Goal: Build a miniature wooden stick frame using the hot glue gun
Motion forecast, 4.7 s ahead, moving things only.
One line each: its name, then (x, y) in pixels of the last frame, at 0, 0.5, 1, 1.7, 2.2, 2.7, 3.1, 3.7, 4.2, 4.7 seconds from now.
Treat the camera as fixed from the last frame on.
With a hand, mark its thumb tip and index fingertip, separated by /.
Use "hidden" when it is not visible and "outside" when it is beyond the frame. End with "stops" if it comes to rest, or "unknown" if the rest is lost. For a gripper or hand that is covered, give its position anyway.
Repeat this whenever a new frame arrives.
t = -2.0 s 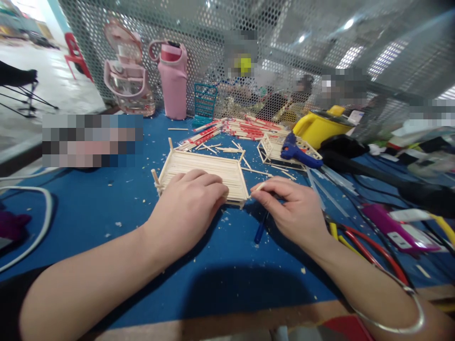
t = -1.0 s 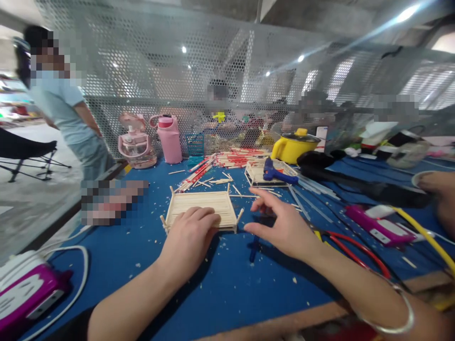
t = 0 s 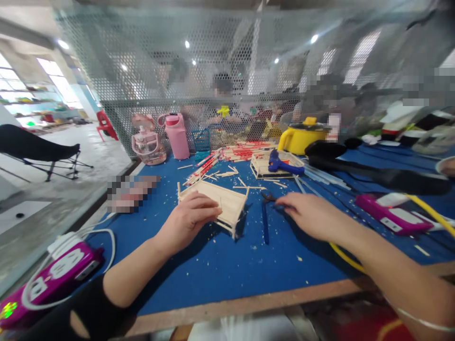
short wooden stick: hidden hidden hidden (226, 186) (234, 190) (244, 202) hidden hidden hidden hidden
blue-handled cutting pliers: (271, 209) (271, 209) (271, 209) (287, 213) (293, 218) (270, 216) (269, 218) (269, 217) (270, 216) (270, 213)
left hand: (214, 216)/(224, 214) (221, 197)/(211, 206) (231, 185)/(228, 195) (233, 191)/(230, 190) (240, 195)/(238, 202) (249, 206)/(247, 210) (253, 212)/(251, 215) (256, 217)/(257, 224) (253, 213)/(255, 223) (251, 208)/(253, 216)
right hand: (284, 207)/(273, 205) (317, 221)/(320, 225) (274, 224)/(285, 205) (297, 226)/(287, 200) (290, 242)/(265, 212) (284, 238)/(262, 199) (285, 239)/(262, 206) (290, 244)/(265, 203) (283, 234)/(261, 204) (293, 240)/(271, 203)

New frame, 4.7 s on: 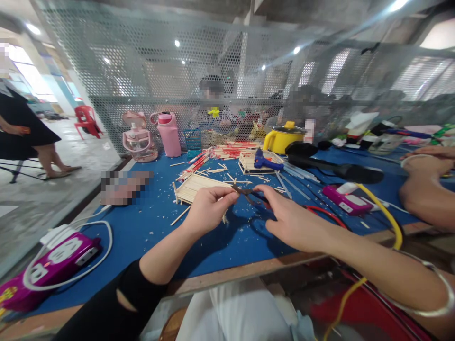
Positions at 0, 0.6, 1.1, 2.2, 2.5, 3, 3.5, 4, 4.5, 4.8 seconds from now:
short wooden stick: hidden hidden hidden (244, 196) (244, 197) (247, 201) (250, 205) (225, 182) stops
scissors with yellow and red handles: (310, 211) (306, 212) (331, 232) (274, 220) (272, 220) (271, 219) (274, 205) (329, 227) (293, 202) (302, 204)
left hand: (239, 193)/(241, 200) (230, 185)/(230, 188) (238, 189)/(238, 195) (246, 201)/(250, 204) (245, 202)/(250, 205) (245, 204)/(251, 208) (251, 208)/(255, 207) (229, 185)/(228, 185) (229, 187)/(228, 190) (232, 188)/(229, 191)
right hand: (273, 218)/(256, 190) (305, 210)/(309, 207) (334, 233)/(318, 212) (258, 235)/(255, 214) (253, 228)/(256, 209) (251, 227)/(258, 219) (255, 206)/(271, 214) (329, 227)/(345, 243) (288, 201)/(305, 207) (293, 206)/(316, 215)

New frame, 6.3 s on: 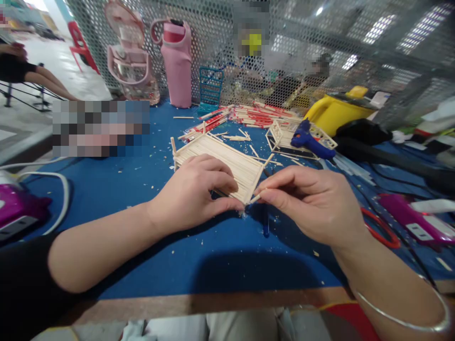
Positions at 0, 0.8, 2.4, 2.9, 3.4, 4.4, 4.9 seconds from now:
flat wooden stick frame with corner posts: (220, 166) (219, 165) (233, 159) (233, 160) (230, 159) (233, 161) (233, 161)
short wooden stick: (255, 199) (253, 195) (338, 170) (251, 171) (245, 175) hidden hidden
left hand: (246, 210)/(236, 193) (251, 211)/(239, 197) (223, 192)/(227, 172) (241, 196)/(240, 185) (230, 193)/(233, 190) (226, 169)/(229, 167) (241, 192)/(241, 169)
right hand: (259, 191)/(259, 194) (251, 189)/(257, 193) (319, 152)/(320, 161) (256, 164)/(256, 166) (248, 168)/(248, 173) (248, 182)/(244, 184) (261, 169)/(247, 164)

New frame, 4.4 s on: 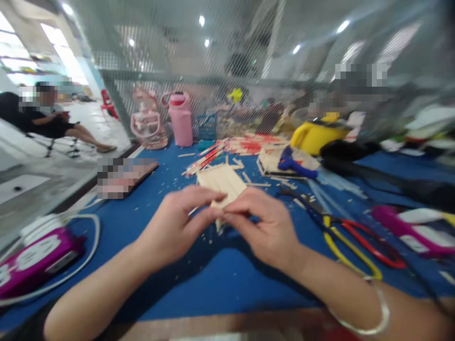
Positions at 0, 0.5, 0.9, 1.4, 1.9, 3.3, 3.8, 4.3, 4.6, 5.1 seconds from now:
blue hot glue gun: (294, 164) (294, 164) (289, 162) (327, 136) (338, 231) (259, 212) (263, 209) (259, 239) (254, 274) (270, 222)
left hand: (211, 203)/(216, 199) (221, 220)/(224, 200) (208, 189)/(209, 193) (206, 197)/(209, 191) (200, 200)/(207, 198) (208, 194)/(213, 204) stops
right hand: (225, 212)/(223, 214) (234, 201)/(227, 196) (288, 162)/(291, 158) (317, 147)/(322, 137) (337, 257)/(314, 236) (256, 232)/(264, 236) (261, 229)/(282, 249) (267, 256)/(249, 228) (279, 278)/(247, 252) (264, 243)/(259, 229)

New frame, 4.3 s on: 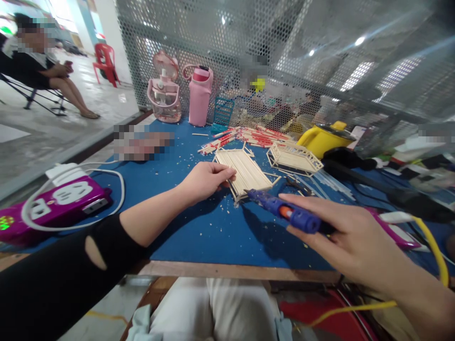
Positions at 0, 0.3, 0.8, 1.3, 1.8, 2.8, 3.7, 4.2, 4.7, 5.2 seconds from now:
blue hot glue gun: (287, 210) (278, 237) (295, 199) (293, 190) (288, 198) (296, 187) (294, 189) (297, 187) (299, 191) (292, 208)
right hand: (294, 223)/(280, 200) (300, 240)/(276, 218) (292, 213)/(282, 205) (298, 197)/(287, 206) (290, 213)/(284, 213) (297, 197)/(294, 212) (294, 204)/(306, 222) (294, 202)/(308, 221) (296, 209)/(287, 198) (294, 226)/(283, 204)

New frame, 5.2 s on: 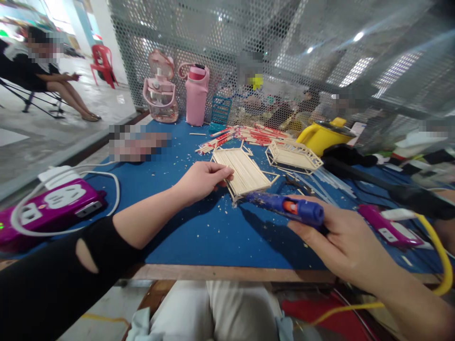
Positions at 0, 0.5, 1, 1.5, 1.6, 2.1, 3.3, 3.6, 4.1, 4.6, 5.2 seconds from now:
short wooden stick: hidden hidden hidden hidden hidden (228, 162) (233, 169) (254, 174) (253, 188) (248, 189) (247, 186)
blue hot glue gun: (290, 207) (295, 196) (293, 192) (294, 197) (317, 194) (312, 146) (301, 158) (305, 162) stops
left hand: (233, 168)/(232, 178) (232, 169)/(233, 178) (232, 169)/(233, 178) (232, 169)/(232, 178) (233, 169)/(233, 178) (235, 159)/(230, 168) (242, 172)/(239, 175) (259, 179)/(248, 179) (235, 187)/(233, 194) (242, 196)/(237, 201) (241, 195)/(234, 205)
right hand: (293, 225)/(282, 203) (297, 211)/(287, 192) (291, 208)/(281, 190) (298, 216)/(288, 202) (319, 205)/(308, 188) (325, 150)/(329, 135) (315, 158)/(308, 149) (276, 169)/(266, 156) (255, 187)/(253, 188) (251, 190)/(249, 191) (248, 185)/(247, 187)

